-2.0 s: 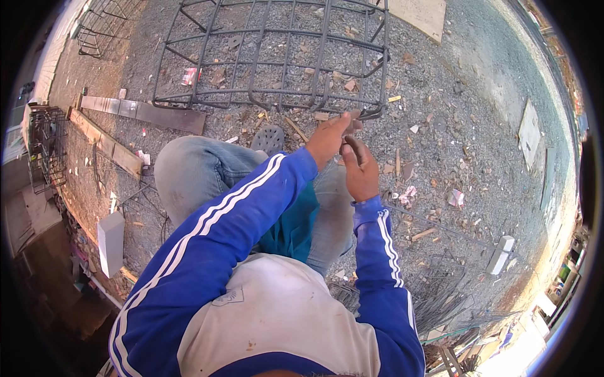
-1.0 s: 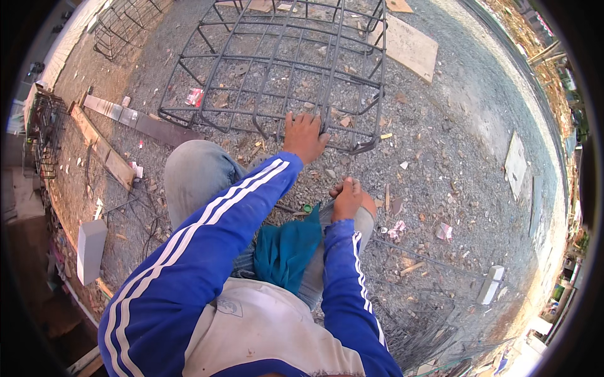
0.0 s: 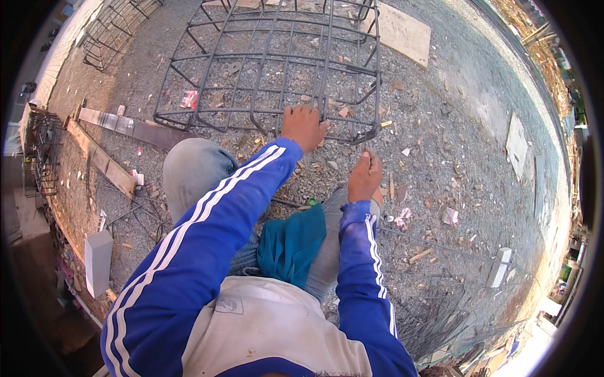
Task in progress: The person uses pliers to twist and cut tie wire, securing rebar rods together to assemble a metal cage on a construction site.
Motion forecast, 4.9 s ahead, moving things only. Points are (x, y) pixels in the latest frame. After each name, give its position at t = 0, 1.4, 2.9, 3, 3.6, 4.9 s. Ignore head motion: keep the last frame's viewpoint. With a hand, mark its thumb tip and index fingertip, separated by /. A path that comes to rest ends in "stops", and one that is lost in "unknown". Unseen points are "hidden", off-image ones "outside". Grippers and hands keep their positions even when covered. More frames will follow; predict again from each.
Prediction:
short piece of tie wire: (364, 146) (321, 124) (326, 124) (326, 126) (319, 128) hidden
left hand: (326, 124)/(315, 115) (326, 113)/(316, 118) (333, 116)/(317, 121) (333, 116)/(316, 121) (331, 115)/(312, 119) (330, 112)/(309, 119)
right hand: (366, 153)/(363, 150) (311, 132)/(329, 122) (320, 126)/(328, 131) (319, 127)/(328, 131) (326, 126)/(320, 132) (358, 236)/(361, 240)

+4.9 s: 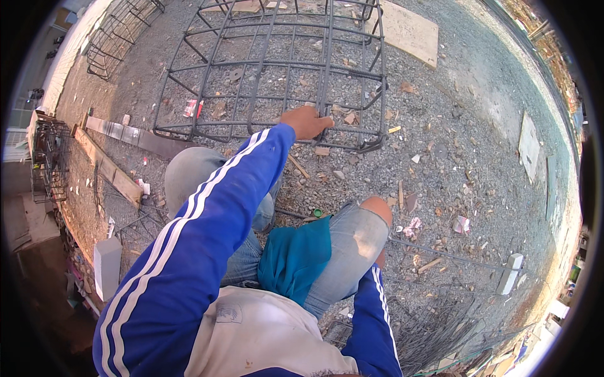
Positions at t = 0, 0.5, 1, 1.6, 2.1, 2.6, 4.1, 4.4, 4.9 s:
pliers with orange-banded handles: hidden hidden (432, 247) (340, 178) (342, 177) (328, 183) (323, 184) (315, 187) (331, 187)
left hand: (330, 121)/(309, 129) (332, 122)/(314, 125) (336, 121)/(316, 130) (335, 120)/(318, 132) (338, 118)/(318, 134) (338, 119)/(317, 133) (340, 118)/(316, 134) (339, 119)/(317, 133) (340, 121)/(322, 131)
right hand: (366, 245)/(369, 248) (376, 241)/(377, 243) (410, 252)/(415, 248) (336, 196)/(336, 180) (339, 195)/(341, 178) (316, 190)/(324, 184) (313, 191)/(320, 190) (310, 199)/(301, 200) (322, 191)/(328, 191)

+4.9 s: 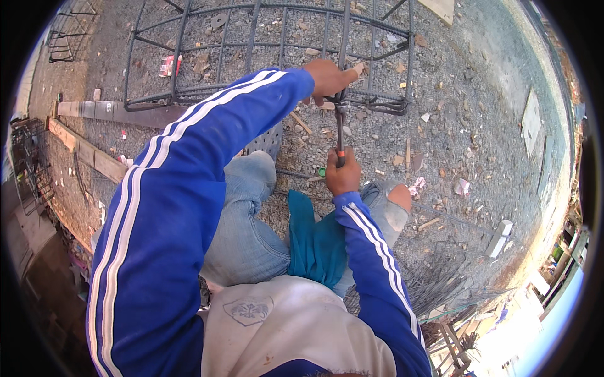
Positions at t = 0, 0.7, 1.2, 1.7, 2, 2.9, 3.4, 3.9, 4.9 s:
left hand: (357, 78)/(331, 85) (338, 162)/(357, 156) (342, 165)/(352, 162) (352, 161)/(359, 158) (340, 160)/(347, 159) (343, 168)/(343, 163) (349, 162)/(353, 157) (346, 165)/(346, 160) (354, 170)/(361, 165)
right hand: (331, 154)/(336, 153) (339, 185)/(331, 182) (332, 171)/(333, 173) (337, 178)/(333, 182) (323, 172)/(329, 172) (322, 190)/(328, 179) (330, 191)/(333, 179) (321, 180)/(324, 181) (331, 188)/(331, 187)

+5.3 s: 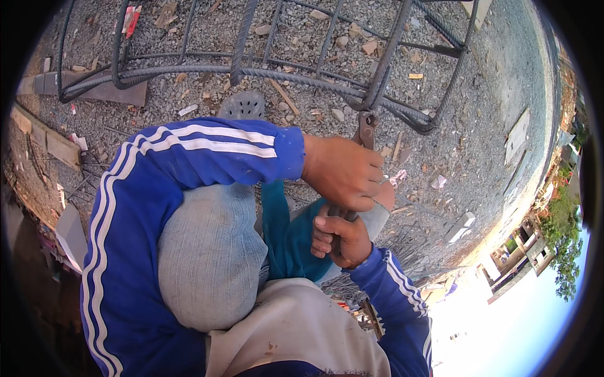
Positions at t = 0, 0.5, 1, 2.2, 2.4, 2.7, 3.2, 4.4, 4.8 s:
pliers with orange-banded handles: (355, 179) (360, 173) (307, 142) (295, 97) stops
left hand: (354, 200)/(355, 192) (364, 192)/(366, 188) (299, 154)/(303, 151) (326, 128)/(324, 117) (331, 132)/(329, 128) (325, 130)/(322, 131) (323, 128)/(324, 128) (315, 133)/(313, 132) (301, 118)/(302, 118)
right hand: (324, 216)/(322, 223) (341, 216)/(339, 202) (310, 175)/(320, 159) (330, 137)/(333, 137) (324, 139)/(325, 139) (324, 138)/(324, 137) (329, 134)/(326, 139) (328, 127)/(323, 130) (333, 120)/(334, 122)

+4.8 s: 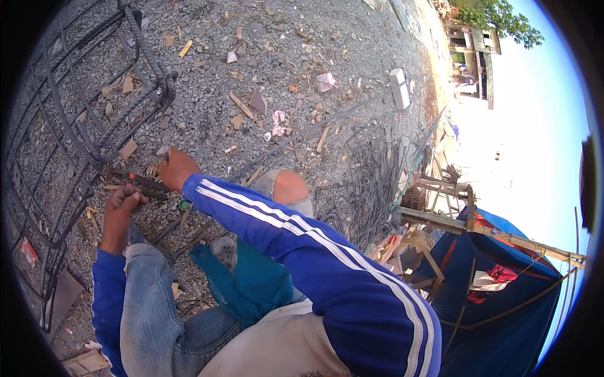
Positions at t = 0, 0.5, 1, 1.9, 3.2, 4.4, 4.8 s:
long thin tie wire: hidden hidden hidden (159, 323) (129, 330) hidden (345, 210)
left hand: (135, 196)/(138, 194) (101, 266)/(104, 264) unknown
right hand: (163, 164)/(171, 161) (175, 147)/(184, 146) (184, 132)/(204, 120) (270, 180)/(254, 195) (267, 184)/(253, 193) (369, 145)/(362, 139) (380, 145)/(375, 139)

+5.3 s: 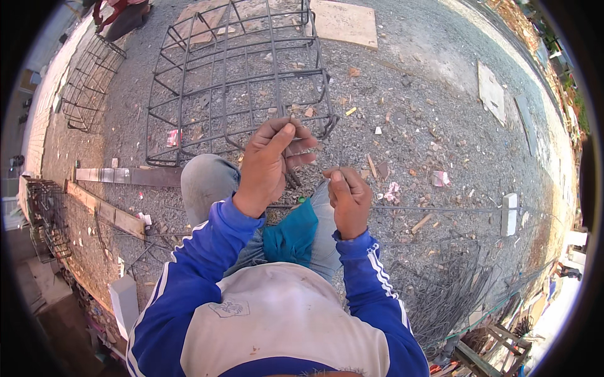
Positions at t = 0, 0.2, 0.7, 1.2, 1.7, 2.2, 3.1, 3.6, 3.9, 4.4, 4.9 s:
long thin tie wire: (316, 168) (306, 168) (279, 176) (215, 188) (222, 192) (223, 181) (252, 113) (308, 80) (323, 78) (299, 95) (260, 126)
left hand: (286, 128)/(295, 125) (285, 126)/(295, 121) (263, 129)/(273, 127) (130, 127)/(138, 120) (117, 129)/(127, 119) (106, 133)/(113, 124) (168, 86)/(181, 82) (216, 116)/(216, 107) (232, 145)/(229, 135) (235, 143)/(229, 134) (223, 136)/(221, 122)
right hand: (335, 174)/(326, 175) (310, 187)/(303, 190) (287, 189)/(279, 200) (284, 229)/(282, 239) (287, 226)/(284, 229) (312, 206)/(303, 222) (328, 126)/(316, 131) (317, 102)/(316, 101) (321, 108)/(317, 103) (302, 120)/(301, 109) (275, 138)/(265, 130)

